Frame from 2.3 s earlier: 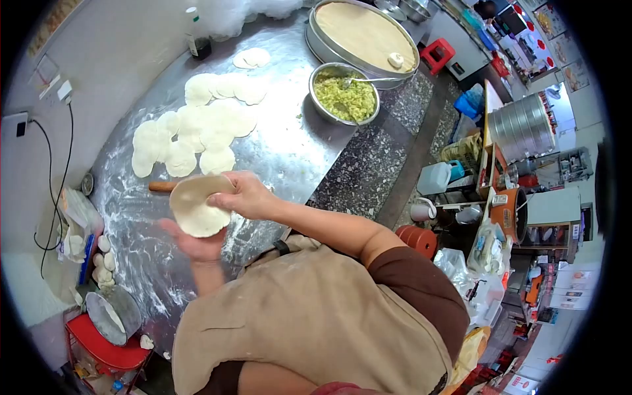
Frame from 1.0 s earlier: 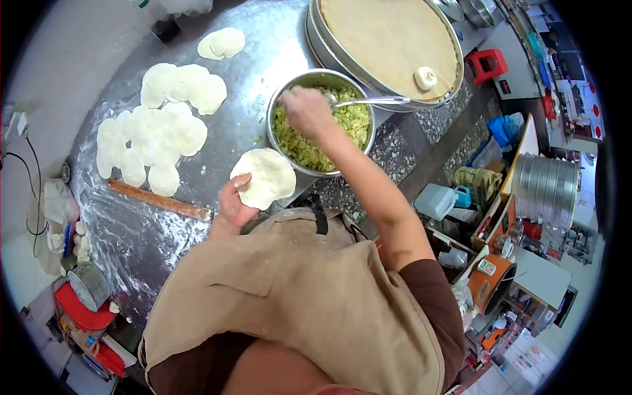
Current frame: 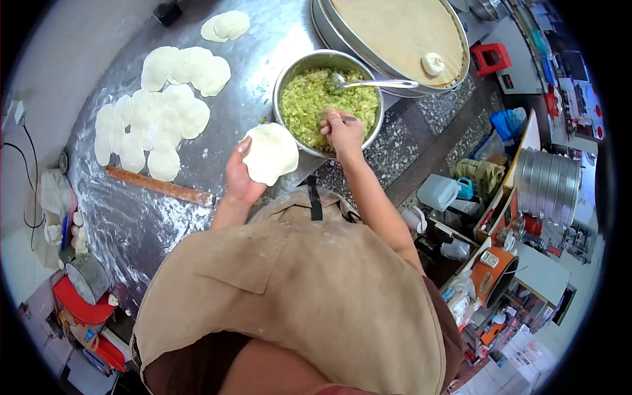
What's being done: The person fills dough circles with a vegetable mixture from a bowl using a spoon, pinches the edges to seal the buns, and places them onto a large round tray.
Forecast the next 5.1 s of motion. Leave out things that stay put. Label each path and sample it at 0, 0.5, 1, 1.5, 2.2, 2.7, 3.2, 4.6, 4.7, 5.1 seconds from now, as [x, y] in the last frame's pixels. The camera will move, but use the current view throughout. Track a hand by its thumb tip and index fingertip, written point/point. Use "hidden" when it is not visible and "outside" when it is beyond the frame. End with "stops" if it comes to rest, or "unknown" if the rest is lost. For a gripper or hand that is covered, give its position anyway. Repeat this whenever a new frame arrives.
round dough wrapper for a bun: [271, 153] [316, 116] [267, 128] [288, 120] [311, 108] [297, 109] [299, 120] [315, 132] stops
small metal spoon: [336, 119] [343, 114] [322, 122] [368, 122] [359, 117] [344, 112] [342, 140] stops
left hand: [248, 140]/[270, 127] [285, 93]/[315, 89] [233, 112]/[261, 103] [259, 98]/[289, 94] [287, 83]/[319, 80] [275, 78]/[307, 82] [284, 86]/[312, 95] [323, 123]/[327, 115] stops
right hand: [329, 112]/[326, 114] [341, 140]/[342, 128] [318, 128]/[318, 123] [369, 120]/[358, 116] [347, 153]/[351, 141] [349, 147]/[344, 134] [352, 134]/[344, 112] [342, 126]/[342, 123] stops

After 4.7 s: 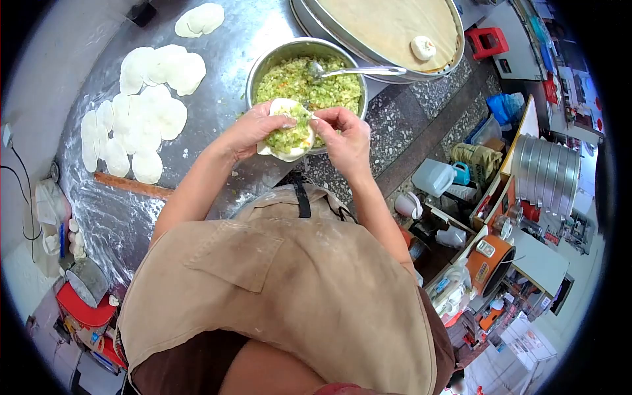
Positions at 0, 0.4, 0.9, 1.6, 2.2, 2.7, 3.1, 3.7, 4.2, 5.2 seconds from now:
round dough wrapper for a bun: [288, 130] [289, 127] [292, 125] [306, 110] [301, 114] [303, 101] [300, 93] [303, 101] stops
left hand: [295, 121]/[301, 111] [296, 121]/[304, 113] [302, 119]/[308, 117] [303, 99]/[306, 88] [298, 109]/[305, 97] [293, 90]/[306, 88] [308, 98]/[301, 76] [304, 101]/[308, 87] [300, 95]/[310, 88] [301, 107]/[306, 80]
right hand: [313, 123]/[315, 121] [317, 123]/[317, 118] [325, 115]/[326, 113] [331, 112]/[334, 110] [329, 111]/[332, 107] [329, 101]/[332, 99] [326, 101]/[337, 88] [325, 104]/[331, 101] [325, 109]/[329, 108] [323, 112]/[327, 109]

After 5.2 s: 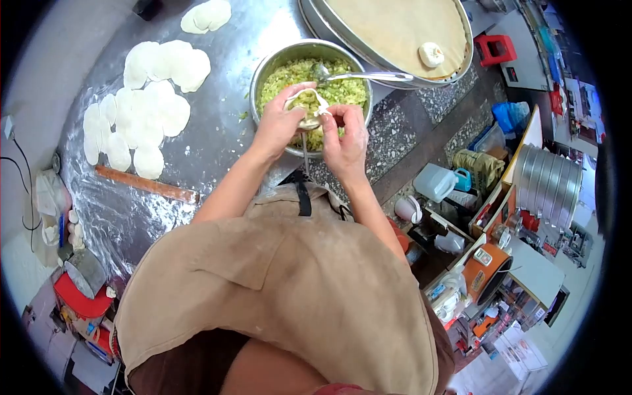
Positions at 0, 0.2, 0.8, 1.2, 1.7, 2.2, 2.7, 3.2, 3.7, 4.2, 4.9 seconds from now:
round dough wrapper for a bun: [307, 108] [308, 107] [309, 115] [311, 110] [309, 115] [316, 115] [324, 114] [315, 122] [329, 111] [315, 123] [306, 130]
left hand: [305, 111]/[311, 83] [308, 103]/[314, 90] [307, 111]/[318, 100] [290, 92]/[316, 85] [304, 109]/[316, 98] [303, 100]/[322, 96] [318, 109]/[329, 99] [311, 110]/[320, 104] [300, 92]/[307, 85] [310, 97]/[326, 103] [283, 92]/[322, 107]
right hand: [327, 117]/[331, 115] [329, 116]/[334, 112] [327, 122]/[331, 115] [332, 119]/[338, 114] [326, 124]/[332, 116] [334, 123]/[340, 118] [333, 125]/[342, 117] [327, 127]/[332, 120] [347, 118]/[348, 117] [329, 128]/[334, 117] [326, 135]/[329, 128]

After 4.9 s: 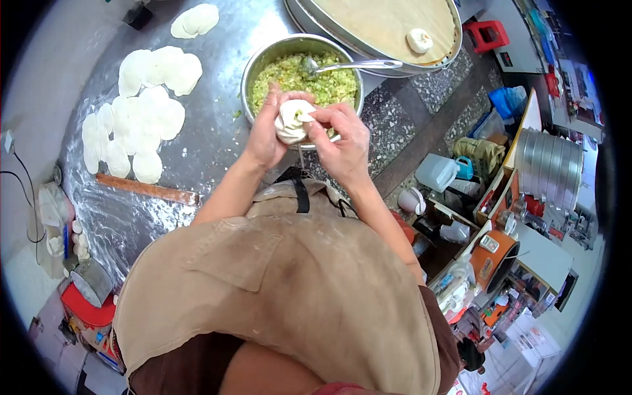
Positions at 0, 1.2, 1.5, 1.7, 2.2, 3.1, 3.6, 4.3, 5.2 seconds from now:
round dough wrapper for a bun: [295, 120] [294, 134] [293, 142] [299, 140] [294, 119] [288, 147] [260, 150] [244, 127] [271, 131]
left hand: [271, 85]/[311, 97] [289, 84]/[317, 113] [308, 87]/[325, 119] [310, 95]/[326, 130] [260, 81]/[307, 98] [268, 105]/[304, 124] [235, 120]/[267, 130] [212, 103]/[247, 104] [242, 90]/[295, 87]
right hand: [315, 124]/[318, 116] [310, 137]/[308, 127] [308, 148]/[302, 137] [308, 151]/[303, 125] [300, 128]/[309, 124] [299, 155]/[303, 148] [282, 111]/[284, 104] [271, 75]/[275, 75] [268, 151]/[253, 112]

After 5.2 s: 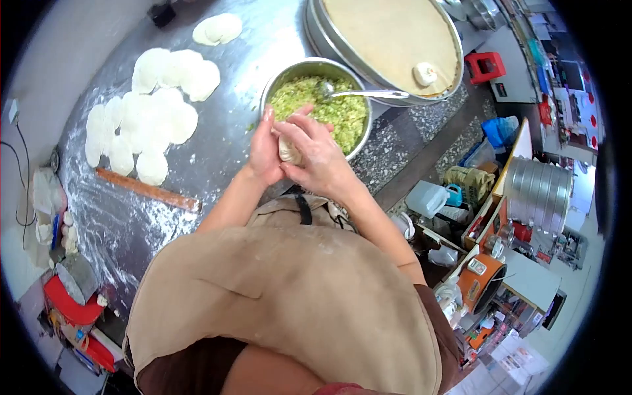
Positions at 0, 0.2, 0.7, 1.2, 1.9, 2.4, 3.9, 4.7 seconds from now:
round dough wrapper for a bun: [290, 147] [348, 90] [400, 65] stops
small metal spoon: [306, 145] [306, 145] [306, 145] [306, 140] [334, 148] [336, 155] [331, 127] [330, 123]
round dough wrapper for a bun: [152, 167] [152, 167] [152, 167] [155, 168] [197, 132] [251, 138] [279, 128] [256, 125]
left hand: [269, 105]/[316, 108] [263, 104]/[306, 107] [144, 171]/[151, 164] [151, 168]/[140, 163] [167, 149]/[183, 115] [233, 127]/[254, 110] [251, 108]/[280, 101] [228, 106]/[254, 99]
right hand: [287, 165]/[280, 127] [341, 97]/[352, 73] [388, 65]/[407, 52] [309, 171]/[305, 161] [344, 164]/[347, 153] [334, 148]/[326, 148] [346, 151]/[344, 138] [334, 144]/[336, 133]

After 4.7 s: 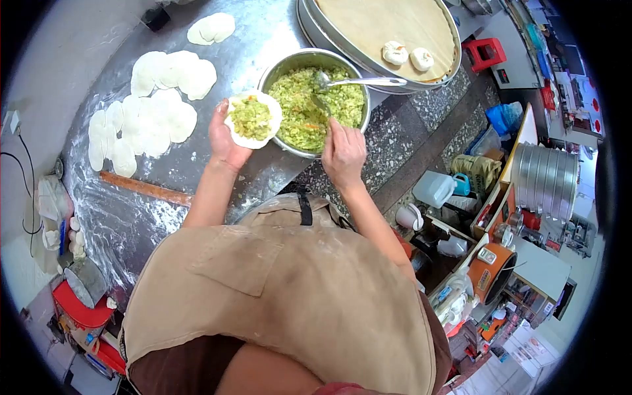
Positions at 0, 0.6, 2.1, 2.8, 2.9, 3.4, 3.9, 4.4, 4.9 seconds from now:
small metal spoon: [324, 109] [333, 118] hidden hidden hidden hidden hidden hidden hidden
round dough wrapper for a bun: [253, 118] [272, 121] [285, 128] [286, 129] [286, 129] [292, 130] [295, 128] [298, 125] [293, 108]
left hand: [224, 101]/[250, 93] [245, 102]/[270, 96] [286, 115]/[295, 106] [292, 119]/[299, 113] [292, 119]/[300, 112] [300, 124]/[305, 118] [296, 115]/[304, 113] [302, 110]/[310, 107] [299, 100]/[299, 87]
right hand: [332, 132]/[333, 121] [346, 136]/[344, 126] [312, 122]/[311, 122] [311, 121]/[313, 118] [312, 120]/[313, 116] [316, 121]/[319, 119] [318, 117]/[322, 116] [319, 119]/[322, 114] [317, 111]/[320, 108]

